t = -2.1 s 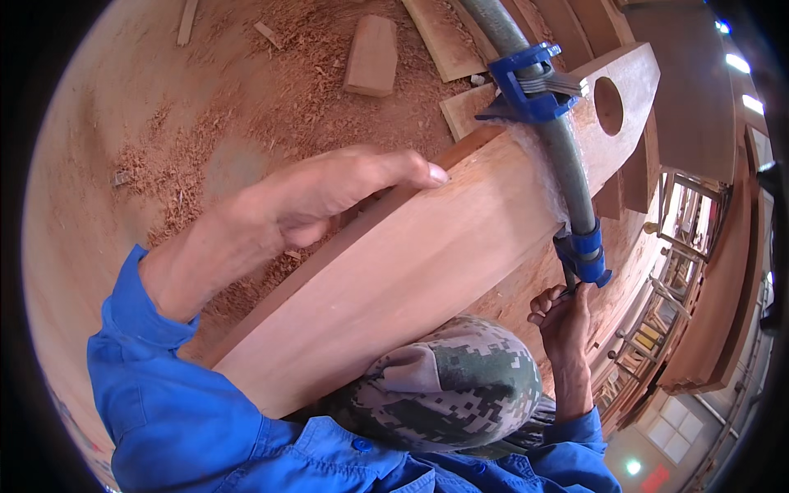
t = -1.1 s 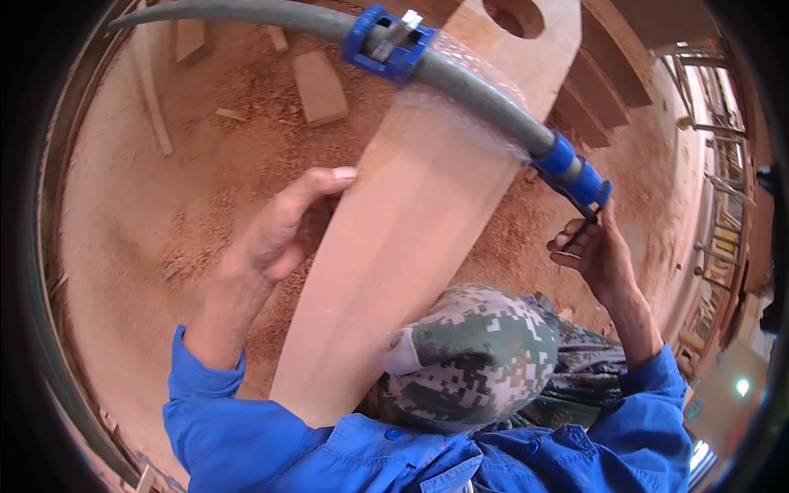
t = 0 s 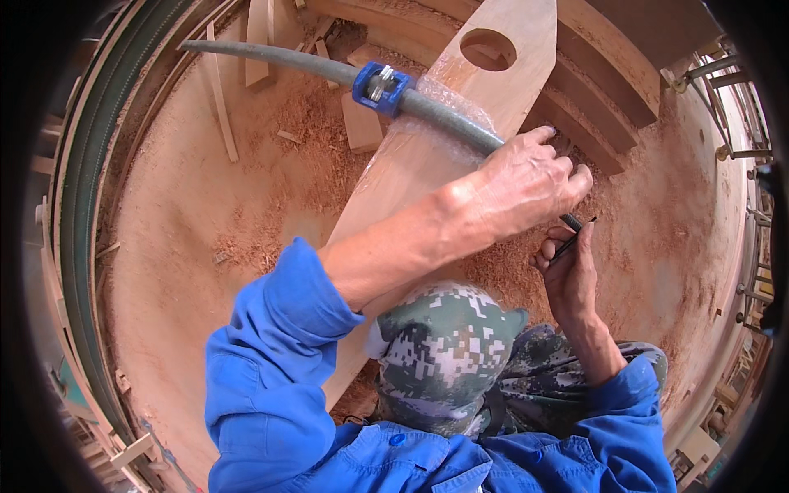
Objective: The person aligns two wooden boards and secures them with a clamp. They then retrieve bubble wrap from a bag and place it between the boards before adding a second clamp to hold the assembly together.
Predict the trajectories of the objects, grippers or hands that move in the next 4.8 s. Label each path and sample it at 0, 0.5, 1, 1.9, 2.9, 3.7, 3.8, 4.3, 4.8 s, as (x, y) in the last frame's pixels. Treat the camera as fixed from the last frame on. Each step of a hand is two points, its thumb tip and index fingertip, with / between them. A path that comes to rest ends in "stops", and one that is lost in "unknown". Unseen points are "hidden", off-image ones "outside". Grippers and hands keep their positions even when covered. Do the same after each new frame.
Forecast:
long curved wooden board with a round hole: (382, 210) (382, 210) (382, 210) (382, 210) (382, 210) (382, 210) (382, 210) (382, 210) (367, 290)
pipe clamp with blue jaws: (425, 107) (423, 114) (476, 158) (411, 121) (422, 108) (442, 113) (446, 114) (456, 112) (425, 117)
left hand: (545, 197)/(580, 164) (553, 186)/(548, 183) (561, 209)/(551, 203) (526, 209)/(529, 196) (540, 180)/(531, 177) (559, 190)/(553, 186) (557, 189)/(553, 185) (558, 183)/(558, 180) (338, 196)/(344, 189)
right hand: (593, 226)/(554, 235) (602, 224)/(564, 242) (596, 244)/(573, 245) (545, 280)/(534, 279) (561, 216)/(561, 201) (602, 237)/(569, 219) (601, 227)/(566, 230) (601, 223)/(558, 223) (429, 247)/(451, 260)

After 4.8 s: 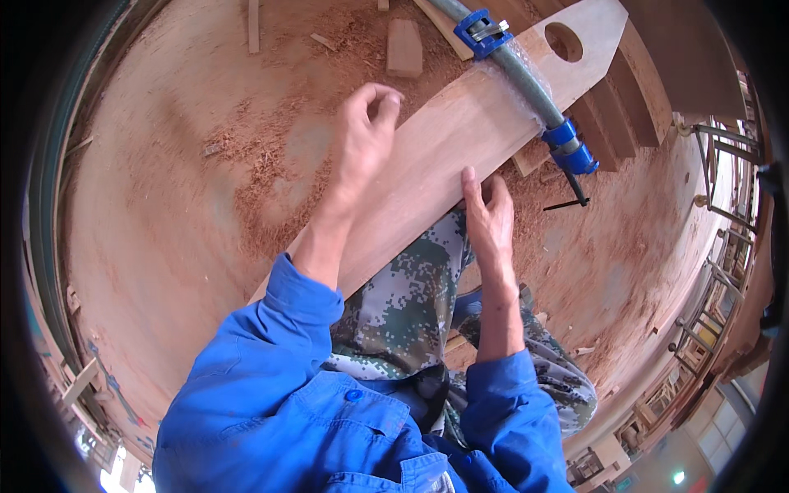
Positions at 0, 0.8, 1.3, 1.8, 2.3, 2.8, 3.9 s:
left hand: (398, 102)/(403, 98) (437, 95)/(444, 104) (436, 95)/(444, 104) (436, 92)/(442, 102) (433, 98)/(441, 104) (430, 98)/(437, 104) (429, 87)/(438, 103)
right hand: (466, 172)/(473, 191) (472, 169)/(468, 184) (471, 168)/(468, 189) (470, 169)/(466, 184) (470, 170)/(464, 181) (468, 170)/(464, 182) (464, 167)/(461, 171)

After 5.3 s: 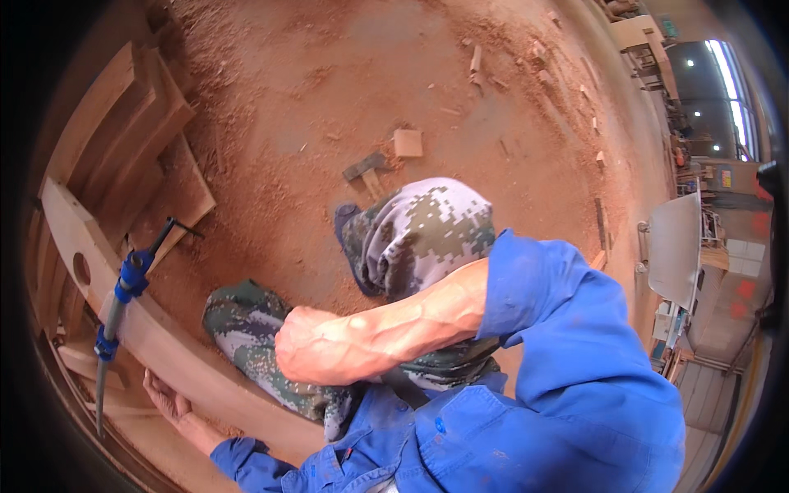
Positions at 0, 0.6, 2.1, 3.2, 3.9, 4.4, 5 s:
long curved wooden board with a round hole: (216, 385) (212, 376) (217, 367) (207, 346) (201, 370) (206, 358) (204, 356)
left hand: (144, 372)/(147, 357) (152, 367)/(156, 355) (152, 350)/(156, 341) (155, 343)/(155, 334) (151, 344)/(150, 336) (149, 351)/(155, 334) (144, 347)/(145, 331)
right hand: (314, 368)/(312, 361) (323, 357)/(316, 341) (318, 342)/(311, 322) (186, 314)/(203, 306) (138, 339)/(151, 324) (168, 325)/(182, 313) (166, 322)/(180, 312)

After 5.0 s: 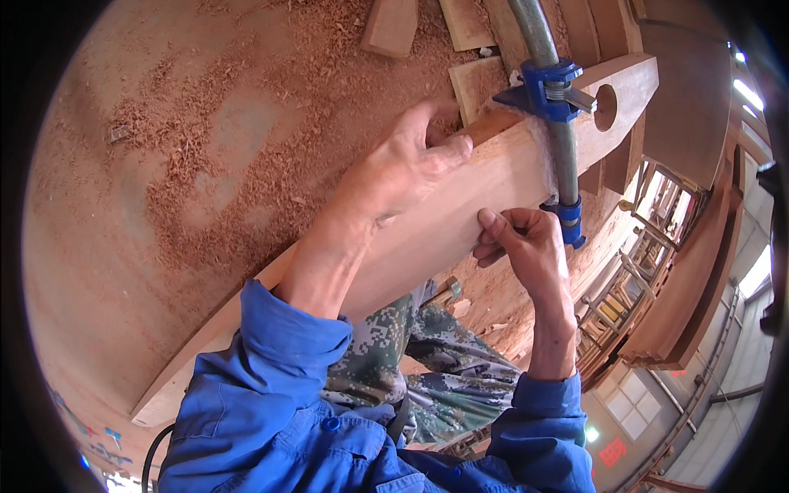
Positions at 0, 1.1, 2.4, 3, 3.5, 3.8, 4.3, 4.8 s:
long curved wooden board with a round hole: (413, 246) (401, 242) (181, 316) stops
left hand: (474, 142)/(460, 116) (462, 148)/(455, 120) (492, 160)/(464, 122) outside outside outside outside outside
right hand: (483, 211)/(483, 236) (474, 212)/(474, 237) (456, 325)/(453, 318) outside outside outside outside outside

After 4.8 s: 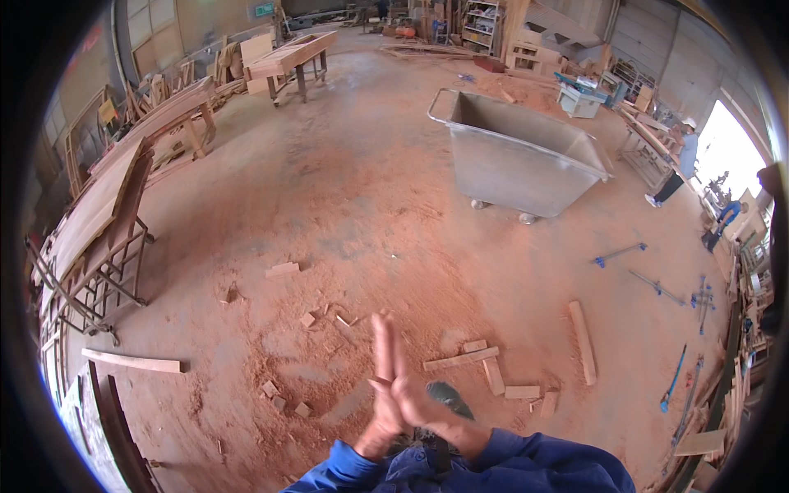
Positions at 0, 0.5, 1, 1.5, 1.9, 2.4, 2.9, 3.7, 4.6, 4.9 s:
left hand: (388, 380)/(386, 325) (361, 239)/(363, 239) (343, 262)/(336, 266) (399, 479)/(391, 483) outside outside outside outside outside outside
right hand: (415, 378)/(405, 320) (404, 231)/(396, 247) (353, 223)/(360, 233) (337, 340)/(347, 333) (325, 444)/(333, 432) outside outside outside outside unknown

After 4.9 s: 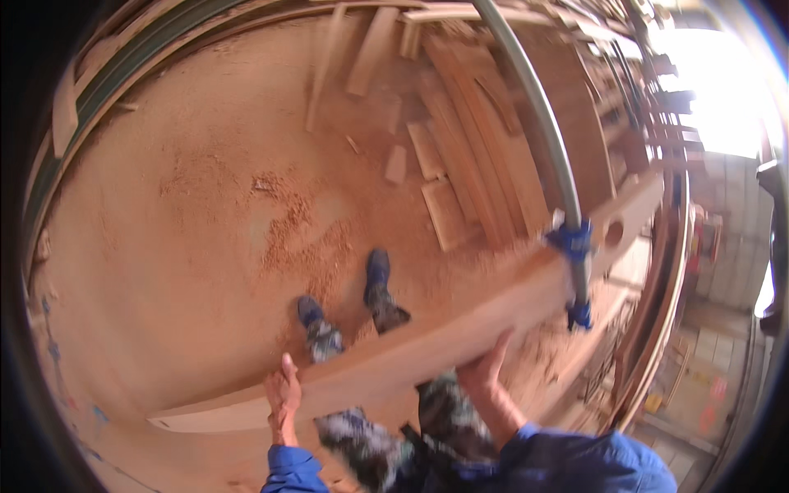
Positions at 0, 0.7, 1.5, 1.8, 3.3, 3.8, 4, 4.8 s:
long curved wooden board with a round hole: (394, 360) (533, 420) (510, 468) (495, 480) (417, 492) (419, 485) (425, 475) (424, 459)
pipe clamp with blue jaws: (577, 259) (707, 351) (683, 461) (672, 477) outside outside (571, 489) (605, 443)
left hand: (284, 358)/(294, 372) (311, 461)/(328, 453) (290, 453)/(280, 452) (295, 454)/(284, 449) outside/(219, 484) (238, 483)/(209, 470) (236, 482)/(213, 472) outside
right hand: (513, 331)/(479, 315) (627, 421)/(612, 382) outside/(571, 485) outside outside outside outside/(493, 491) (537, 474)/(514, 449)

